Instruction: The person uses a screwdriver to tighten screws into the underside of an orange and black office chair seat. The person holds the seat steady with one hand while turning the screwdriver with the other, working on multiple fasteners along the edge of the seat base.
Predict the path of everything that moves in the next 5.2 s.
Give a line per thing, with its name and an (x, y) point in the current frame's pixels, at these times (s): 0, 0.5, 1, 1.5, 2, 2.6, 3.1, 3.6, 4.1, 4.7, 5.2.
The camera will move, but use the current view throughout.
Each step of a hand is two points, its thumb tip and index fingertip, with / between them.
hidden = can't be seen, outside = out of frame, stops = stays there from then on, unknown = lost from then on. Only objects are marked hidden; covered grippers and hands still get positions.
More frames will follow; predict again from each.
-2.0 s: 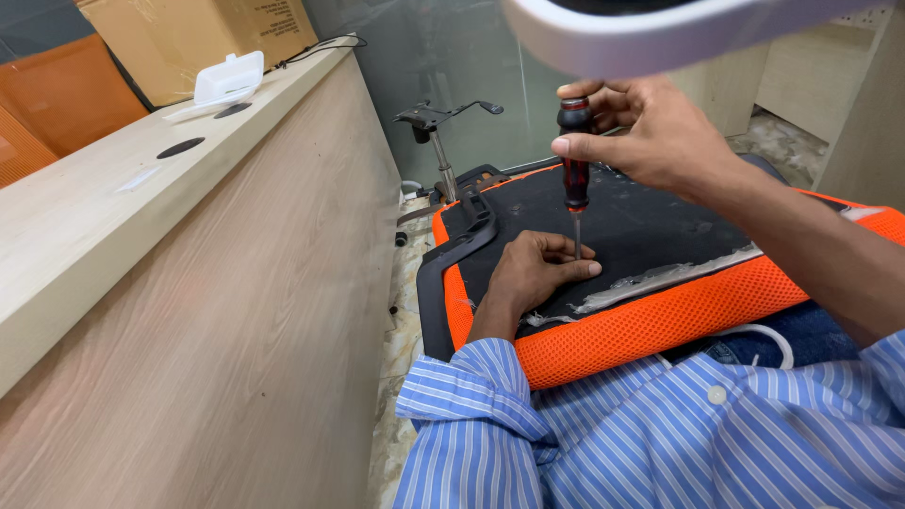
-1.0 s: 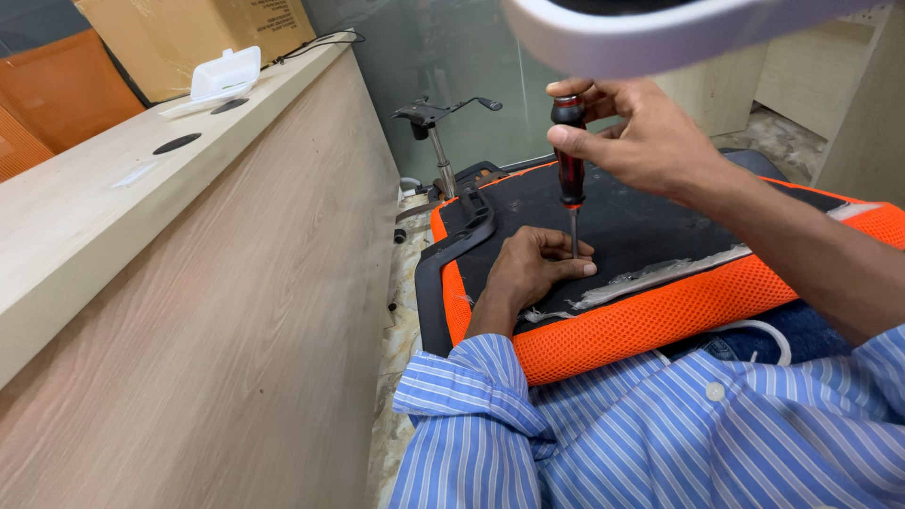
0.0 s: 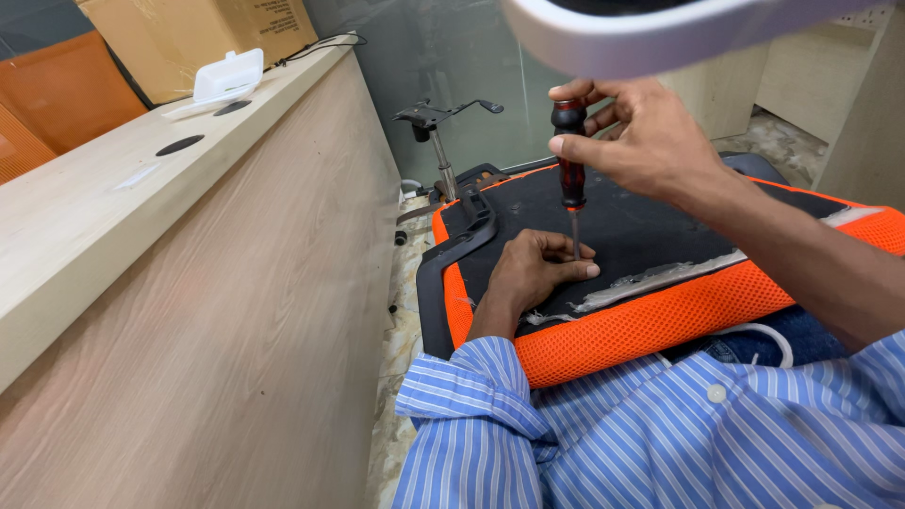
left hand: (595, 275)/(587, 257) (595, 274)/(587, 257) (596, 272)/(588, 255) (596, 273)/(588, 256) (596, 269)/(587, 255) (589, 258)/(587, 248) (583, 257)/(588, 244) (586, 259)/(587, 251) (589, 255)/(587, 248) (586, 235)/(592, 229) (587, 246)/(583, 237)
right hand: (555, 148)/(556, 99) (554, 144)/(543, 97) (558, 147)/(582, 92) (536, 151)/(560, 104) (545, 139)/(549, 104) (550, 141)/(559, 99) (550, 156)/(564, 103) (554, 150)/(565, 93) (541, 131)/(551, 102) (549, 146)/(553, 85) (542, 163)/(561, 99)

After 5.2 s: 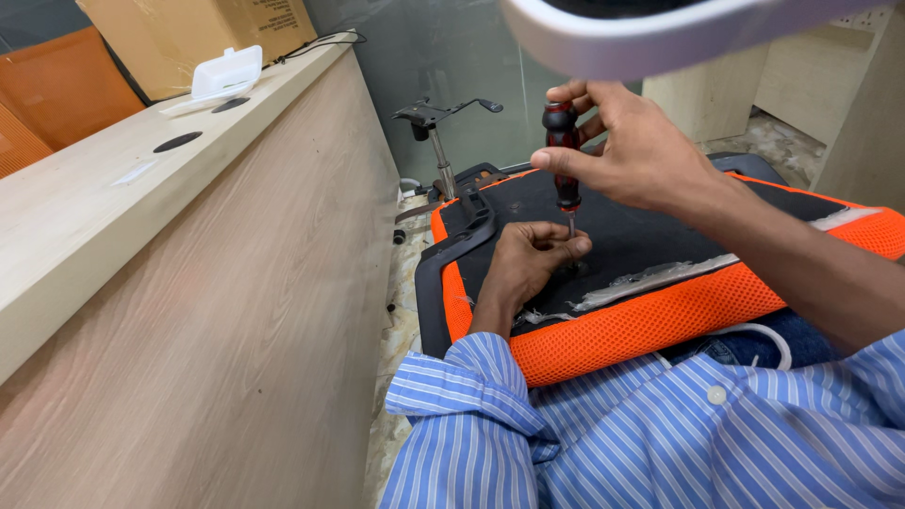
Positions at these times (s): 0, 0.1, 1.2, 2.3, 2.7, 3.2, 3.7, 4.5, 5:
left hand: (587, 247)/(583, 239) (585, 245)/(586, 236) (583, 242)/(592, 231) (582, 240)/(587, 232) (585, 246)/(587, 237) (588, 249)/(589, 242) (591, 248)/(594, 242) (593, 271)/(587, 257) (592, 258)/(597, 248)
right hand: (544, 164)/(564, 101) (544, 169)/(570, 99) (546, 139)/(564, 88) (546, 163)/(554, 102) (550, 153)/(553, 99) (539, 159)/(537, 106) (552, 156)/(578, 93) (567, 141)/(578, 85) (558, 167)/(584, 98)

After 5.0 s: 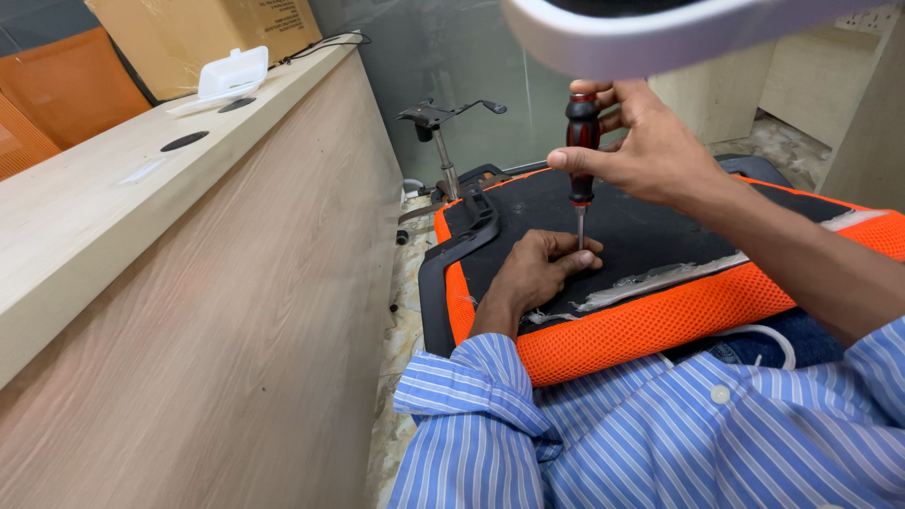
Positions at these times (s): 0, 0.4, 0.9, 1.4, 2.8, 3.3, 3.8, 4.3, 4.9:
left hand: (595, 257)/(601, 248) (593, 262)/(595, 251) (591, 262)/(589, 251) (591, 249)/(589, 241) (592, 246)/(590, 235) (593, 249)/(588, 241) (586, 244)/(586, 234) (585, 246)/(582, 238) (593, 251)/(585, 242)
right hand: (561, 166)/(588, 97) (556, 155)/(572, 90) (568, 151)/(601, 124) (569, 141)/(595, 119) (561, 139)/(557, 117) (567, 151)/(599, 120) (570, 147)/(602, 116) (568, 148)/(596, 111) (564, 149)/(580, 116)

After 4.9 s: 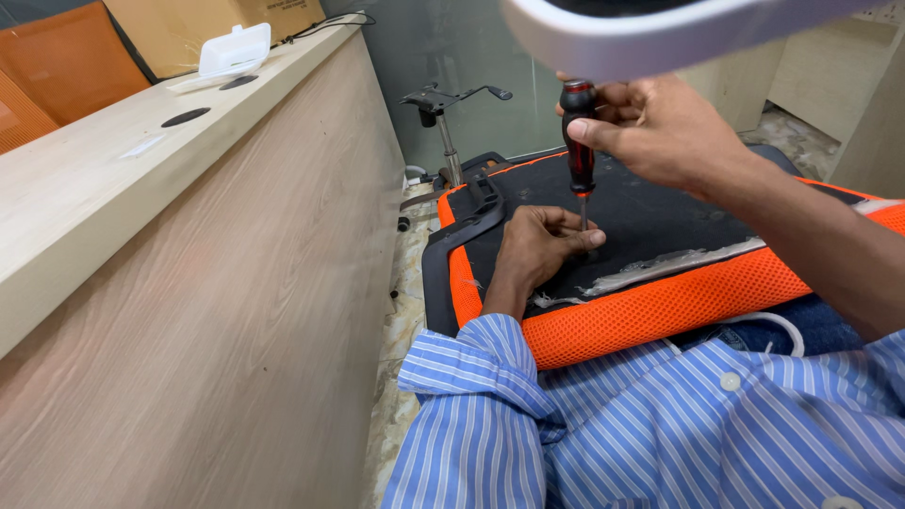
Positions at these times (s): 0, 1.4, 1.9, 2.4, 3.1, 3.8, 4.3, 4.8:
left hand: (599, 241)/(590, 232) (597, 236)/(594, 228) (600, 236)/(603, 226) (597, 232)/(605, 221) (598, 235)/(599, 232) (600, 238)/(596, 234) stops
right hand: (572, 134)/(589, 101) (567, 131)/(559, 82) (569, 122)/(571, 101) (583, 122)/(592, 120) (578, 134)/(597, 100) (561, 151)/(587, 102) (572, 146)/(592, 102) (574, 130)/(590, 92)

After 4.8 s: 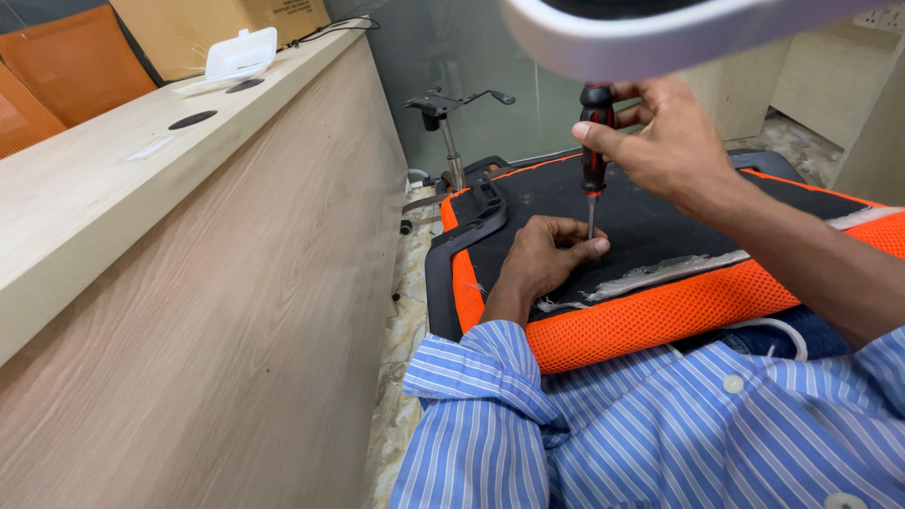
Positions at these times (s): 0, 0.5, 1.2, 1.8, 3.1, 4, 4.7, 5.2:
right hand: (583, 136)/(598, 99) (585, 130)/(582, 96) (582, 141)/(616, 103) (582, 137)/(574, 110) (576, 143)/(603, 69) (589, 125)/(590, 112) (600, 129)/(609, 117) (584, 132)/(588, 103)

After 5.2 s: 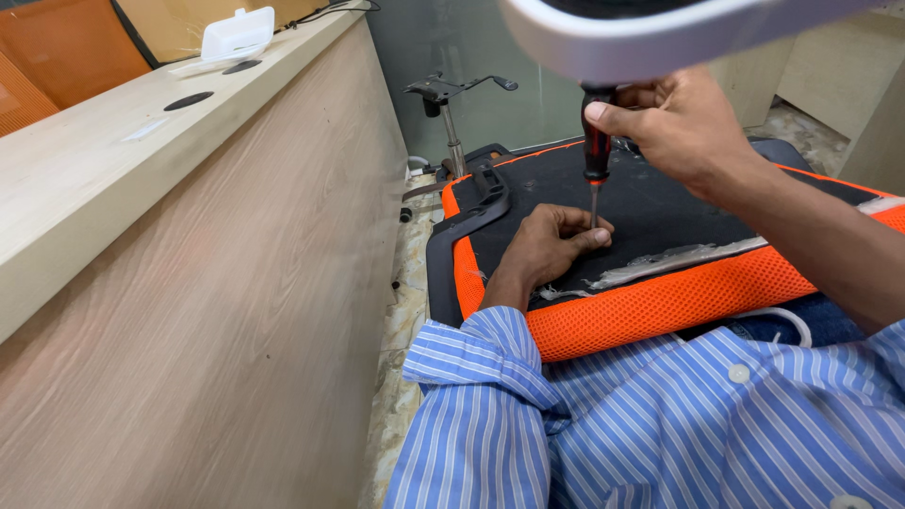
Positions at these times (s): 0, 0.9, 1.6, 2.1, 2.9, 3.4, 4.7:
right hand: (588, 115)/(593, 85) (584, 108)/(593, 88) (590, 107)/(593, 96) (597, 121)/(594, 90) (585, 148)/(624, 100) (591, 135)/(620, 111) (582, 141)/(616, 103)

